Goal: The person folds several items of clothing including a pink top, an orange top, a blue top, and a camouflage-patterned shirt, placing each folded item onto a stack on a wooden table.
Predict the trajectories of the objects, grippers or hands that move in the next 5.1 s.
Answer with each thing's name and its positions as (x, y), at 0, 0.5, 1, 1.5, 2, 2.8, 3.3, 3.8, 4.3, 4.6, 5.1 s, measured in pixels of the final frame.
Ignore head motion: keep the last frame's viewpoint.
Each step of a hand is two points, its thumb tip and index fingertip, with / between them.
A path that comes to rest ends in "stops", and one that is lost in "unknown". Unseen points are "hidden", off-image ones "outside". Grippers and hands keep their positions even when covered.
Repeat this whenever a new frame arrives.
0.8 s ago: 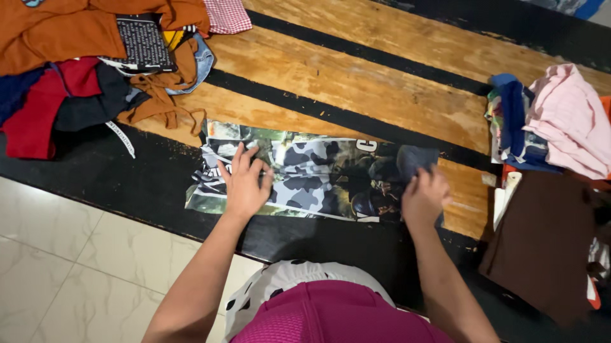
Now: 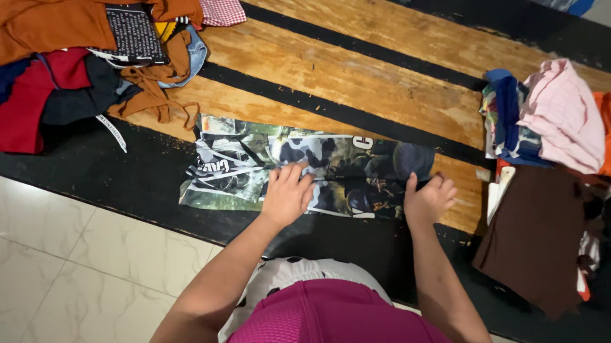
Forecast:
camouflage Call of Duty shirt: (310, 171) (346, 169) (297, 170) (292, 167) (292, 166) (287, 165) (283, 163) (293, 178) (296, 183) (303, 196) (353, 221)
left hand: (313, 188)/(312, 177) (298, 155)/(303, 151) (275, 153)/(280, 149) (250, 146)/(243, 144) (246, 146)/(239, 144) (329, 184)/(329, 160) (281, 162)/(265, 135) (277, 182)/(257, 169) (270, 192)/(246, 182) (272, 196)/(251, 179) (323, 226)/(313, 182)
right hand: (412, 175)/(435, 174) (460, 152)/(474, 149) (346, 156)/(343, 148) (322, 193)/(328, 164) (319, 197)/(329, 164) (320, 196)/(330, 163) (318, 195)/(327, 162) (361, 173)/(378, 153) (319, 207)/(337, 207) (336, 215)/(348, 212) (391, 243)/(393, 231)

